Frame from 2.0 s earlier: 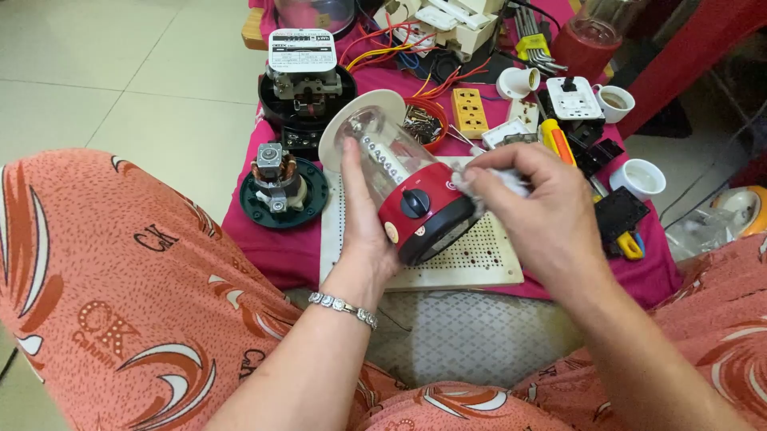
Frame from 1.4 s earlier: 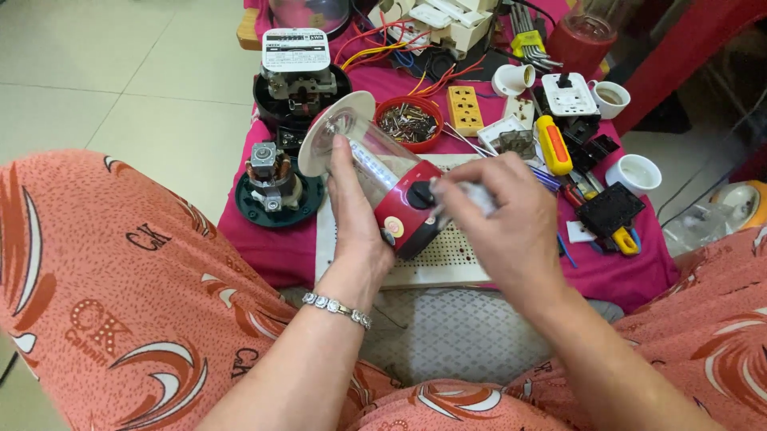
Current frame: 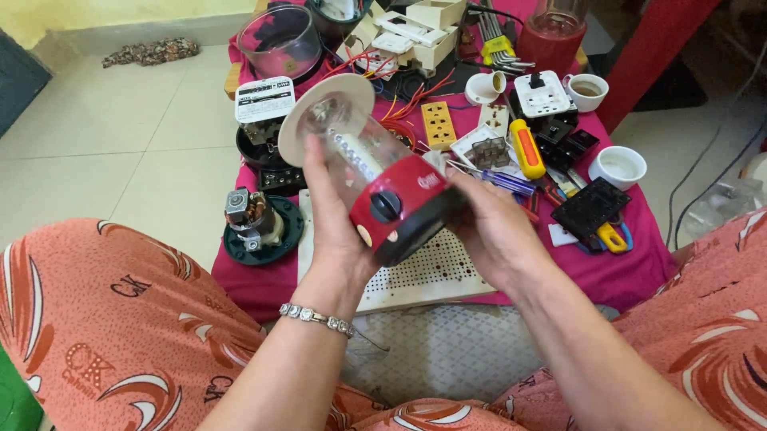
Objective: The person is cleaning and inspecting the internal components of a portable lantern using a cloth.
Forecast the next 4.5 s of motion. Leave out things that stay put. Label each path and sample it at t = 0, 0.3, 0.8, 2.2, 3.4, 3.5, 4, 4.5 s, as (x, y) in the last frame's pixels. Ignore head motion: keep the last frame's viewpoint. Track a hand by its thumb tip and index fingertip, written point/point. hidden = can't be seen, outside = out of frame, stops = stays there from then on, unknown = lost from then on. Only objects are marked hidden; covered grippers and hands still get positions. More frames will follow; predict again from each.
red and clear portable lantern: (372, 171) (385, 151) (384, 137) (389, 170) (370, 155) (348, 152) (372, 158) (378, 170)
small white cloth: (437, 162) (431, 179) (423, 205) (457, 163) (464, 157) (442, 180) (468, 162) (472, 153)
left hand: (308, 125)/(348, 136) (323, 119)/(366, 126) (362, 81)/(335, 130) (400, 123)/(344, 143) (365, 103)/(317, 128) (339, 102)/(296, 136) (343, 111)/(335, 148) (354, 128)/(390, 158)
right hand: (447, 171)/(439, 179) (444, 193)/(438, 203) (437, 197)/(425, 198) (464, 172)/(461, 163) (472, 171)/(465, 163) (443, 184)/(445, 166) (471, 158)/(469, 153) (467, 161)/(468, 150)

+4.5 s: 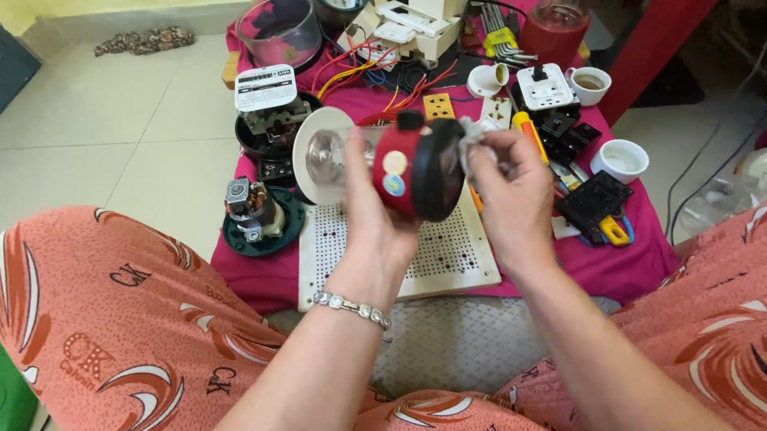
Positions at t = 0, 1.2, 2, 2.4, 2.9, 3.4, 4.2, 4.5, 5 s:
red and clear portable lantern: (378, 162) (389, 147) (379, 140) (386, 165) (370, 170) (341, 165) (271, 104) (252, 106) (238, 140)
small white cloth: (475, 144) (472, 181) (501, 158) (489, 180) (448, 228) (409, 236) (397, 224) (400, 231) (445, 179)
left hand: (353, 117)/(390, 149) (361, 105)/(363, 138) (422, 167)/(340, 122) (435, 198)/(364, 151) (409, 226)/(358, 166) (407, 203)/(328, 152) (339, 141)/(264, 111) (320, 143)/(245, 120) (295, 175)/(222, 154)
right hand: (470, 152)/(470, 140) (468, 157)/(460, 158) (525, 152)/(503, 165) (503, 175)/(486, 184) (434, 209)/(450, 172) (388, 219)/(407, 165) (375, 197)/(384, 191) (379, 209)/(379, 208) (432, 152)/(444, 150)

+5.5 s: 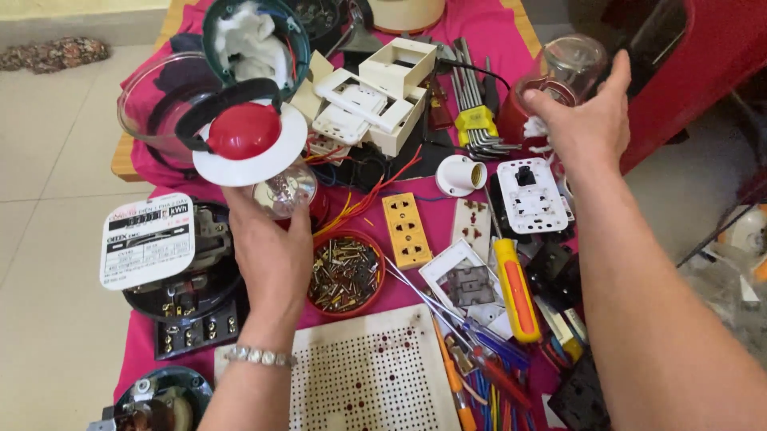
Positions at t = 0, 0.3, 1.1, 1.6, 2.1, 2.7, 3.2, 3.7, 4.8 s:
red and clear portable lantern: (266, 162) (271, 165) (378, 81) stops
small white cloth: (537, 129) (545, 111) (539, 153) (486, 224) (492, 202) (436, 165) (433, 154) (406, 169) (437, 171)
clear blender jar with red base: (554, 92) (559, 81) (494, 117) (431, 201) (430, 190) (398, 185) (389, 178) (392, 174) (406, 201)
left hand: (304, 208)/(225, 173) (317, 220)/(233, 180) (354, 211)/(318, 178) (397, 212)/(364, 177) (380, 178)/(396, 209) (358, 176)/(392, 205) (381, 176)/(365, 190) (377, 176)/(369, 190) (445, 222)/(364, 153)
right hand: (533, 100)/(626, 56) (542, 76)/(621, 32) (535, 97)/(554, 60) (484, 171)/(463, 182) (506, 131)/(478, 164) (441, 171)/(443, 146) (437, 173)/(430, 157) (410, 194)/(405, 181) (449, 186)/(448, 166)

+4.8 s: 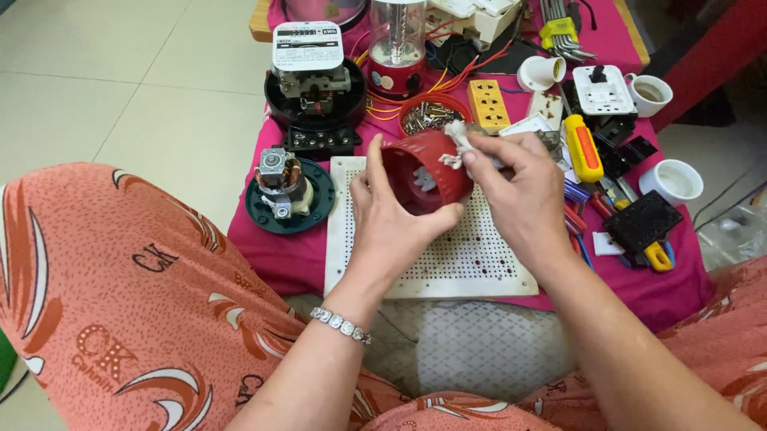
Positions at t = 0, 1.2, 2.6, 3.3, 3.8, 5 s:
small white cloth: (458, 144) (453, 137) (484, 151) (480, 156) (468, 168) (487, 163)
clear blender jar with red base: (429, 171) (448, 186) (451, 185) (458, 195) (455, 203) (455, 194)
left hand: (466, 198)/(379, 126) (451, 237)/(422, 124) (484, 237)/(410, 137) (459, 243)/(443, 138) (476, 241)/(428, 142) (488, 243)/(414, 145)
right hand: (471, 160)/(470, 138) (462, 144)/(458, 136) (474, 150)/(473, 148) (476, 157)/(476, 151) (461, 170)/(463, 166) (477, 156)/(480, 156)

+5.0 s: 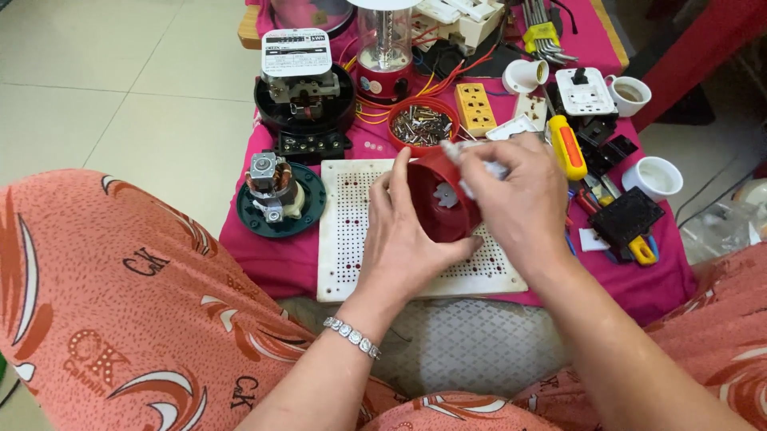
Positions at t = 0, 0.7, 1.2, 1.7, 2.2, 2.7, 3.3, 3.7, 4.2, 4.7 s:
small white cloth: (473, 164) (483, 157) (467, 169) (506, 130) hidden hidden hidden hidden hidden hidden
clear blender jar with red base: (443, 195) (454, 200) (458, 211) (476, 191) (468, 183) stops
left hand: (477, 243)/(401, 148) (455, 258)/(445, 153) (491, 248)/(422, 151) (511, 247)/(451, 123) (503, 244)/(385, 132) (489, 245)/(412, 151) (481, 253)/(421, 147) (483, 256)/(424, 148) stops
right hand: (463, 158)/(467, 158) (478, 150)/(482, 151) (455, 165)/(461, 167) (515, 135)/(499, 153) (506, 170)/(487, 165) (507, 165)/(489, 160) (524, 145)/(505, 150) stops

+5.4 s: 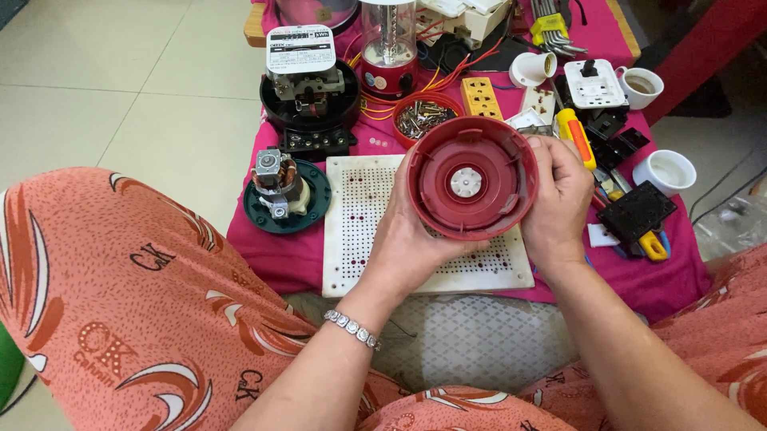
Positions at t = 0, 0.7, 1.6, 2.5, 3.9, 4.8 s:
small white cloth: hidden hidden hidden hidden (481, 182) (449, 201)
clear blender jar with red base: (471, 178) (472, 179) (465, 170) (424, 194) (431, 197) (431, 213)
left hand: (487, 249)/(432, 146) (487, 250)/(433, 144) (473, 189)/(414, 154) (408, 187)/(403, 181) (392, 175)/(399, 167) (401, 181)/(414, 161)
right hand: (532, 145)/(517, 149) (534, 144)/(518, 150) (530, 140)/(513, 144) (442, 165)/(424, 147) (472, 179)/(469, 164) (437, 193)/(430, 178)

